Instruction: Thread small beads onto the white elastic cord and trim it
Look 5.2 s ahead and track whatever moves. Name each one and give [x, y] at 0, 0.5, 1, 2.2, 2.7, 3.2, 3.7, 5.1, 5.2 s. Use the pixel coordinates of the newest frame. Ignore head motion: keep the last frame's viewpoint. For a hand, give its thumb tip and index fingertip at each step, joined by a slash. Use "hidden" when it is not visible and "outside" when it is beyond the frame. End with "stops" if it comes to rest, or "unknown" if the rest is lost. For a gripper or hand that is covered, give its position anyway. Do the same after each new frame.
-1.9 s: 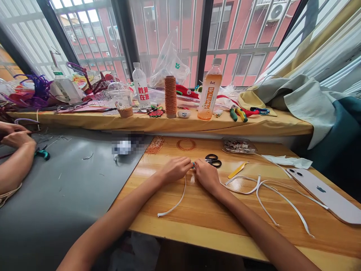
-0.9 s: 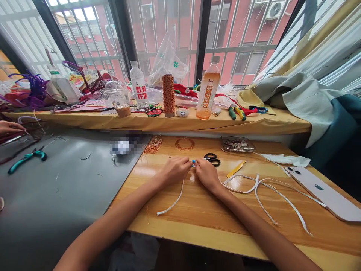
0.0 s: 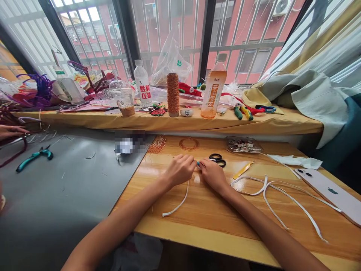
white elastic cord: [237, 190] [237, 190] [235, 189] [232, 187] [238, 184] [244, 184] [224, 179] [244, 185] [248, 187]
left hand: [192, 166]/[193, 167] [189, 164]/[197, 156] [194, 171]/[199, 174] [198, 170]/[203, 174] [195, 161]/[196, 168] [193, 169]/[197, 168] [195, 160]/[197, 163] [193, 164]/[195, 168] [193, 169]/[198, 172]
right hand: [200, 163]/[199, 169] [200, 162]/[197, 166] [201, 168]/[203, 175] [201, 164]/[204, 172] [200, 168]/[199, 170] [204, 159]/[203, 162] [221, 144]/[211, 146] [203, 166]/[200, 168] [204, 165]/[201, 168]

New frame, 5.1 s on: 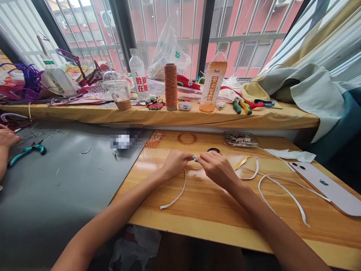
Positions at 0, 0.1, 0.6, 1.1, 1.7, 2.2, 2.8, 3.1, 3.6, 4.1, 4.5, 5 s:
white elastic cord: [241, 178] [245, 179] [245, 176] [230, 174] [249, 179] [253, 178] [255, 178] [256, 178] [253, 179] [249, 179] stops
left hand: [191, 158]/[193, 162] [191, 163]/[196, 166] [192, 155]/[199, 155] [194, 159]/[199, 161] [198, 156]/[198, 160] [196, 156]/[199, 159] [193, 155]/[194, 154] [191, 151]/[193, 151] [197, 161]/[198, 162] [198, 159]/[197, 157] [196, 158]/[199, 153] [197, 164]/[201, 158]
right hand: [201, 160]/[198, 162] [202, 159]/[199, 162] [199, 160]/[198, 167] [215, 142]/[207, 146] [201, 156]/[198, 159] [204, 152]/[200, 154] [203, 154]/[200, 156] [203, 154]/[201, 158] [204, 153]/[202, 156] [203, 154]/[201, 158] [204, 153]/[204, 157] [203, 156]/[202, 158]

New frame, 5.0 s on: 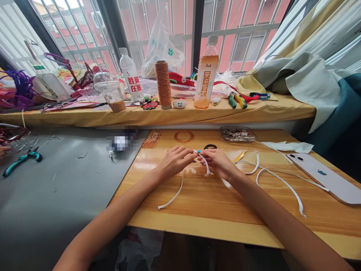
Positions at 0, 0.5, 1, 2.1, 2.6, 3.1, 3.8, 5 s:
white elastic cord: [246, 173] [239, 174] [235, 173] [234, 173] [233, 173] [232, 172] [232, 173] [236, 173]
left hand: [193, 161]/[197, 155] [190, 149]/[191, 150] [189, 151]/[192, 150] [191, 152]/[192, 151] [192, 154]/[192, 153] [193, 154]/[190, 146] [193, 156]/[193, 148] [191, 157]/[190, 149]
right hand: [200, 153]/[198, 155] [196, 151]/[196, 157] [194, 151]/[194, 157] [196, 150]/[194, 154] [194, 151]/[192, 155] [194, 152]/[191, 157] [195, 151]/[194, 152] [193, 158]/[189, 156]

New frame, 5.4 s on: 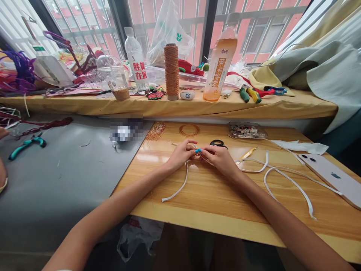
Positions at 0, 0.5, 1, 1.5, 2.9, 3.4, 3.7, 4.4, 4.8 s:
white elastic cord: [244, 171] [242, 171] [242, 170] [241, 171] [253, 173] [255, 175] [260, 176] [252, 175] [251, 175]
left hand: [199, 151]/[197, 144] [200, 151]/[200, 144] [204, 156]/[203, 144] [202, 155]/[202, 145] [194, 150]/[202, 149] [200, 146]/[198, 150] [202, 148]/[199, 153] [201, 145]/[199, 148] [200, 145]/[198, 148]
right hand: [201, 150]/[197, 155] [201, 149]/[197, 151] [203, 148]/[199, 149] [202, 148]/[199, 149] [212, 141]/[214, 146] [203, 149]/[204, 152] [212, 140]/[211, 151] [213, 144]/[211, 148] [211, 143]/[213, 151]

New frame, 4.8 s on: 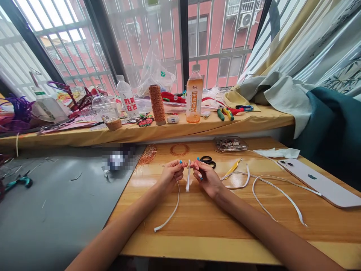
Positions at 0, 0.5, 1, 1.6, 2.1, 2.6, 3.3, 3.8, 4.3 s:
white elastic cord: [230, 187] [231, 188] [235, 188] [220, 185] [240, 188] stops
black-handled scissors: [206, 161] [206, 161] [206, 161] [206, 161] [210, 167] [193, 165] [190, 171] stops
left hand: [186, 164]/[186, 167] [187, 165]/[184, 169] [185, 162]/[187, 160] [191, 166]/[191, 164] [176, 157]/[178, 156] [175, 155]/[175, 155] [181, 161]/[180, 159] stops
right hand: [195, 161]/[199, 169] [195, 160]/[199, 171] [201, 158]/[203, 169] [203, 151]/[201, 161] [214, 169]/[214, 167] [190, 164]/[188, 170] [187, 166]/[189, 183] [187, 166]/[190, 180] [189, 166]/[190, 180]

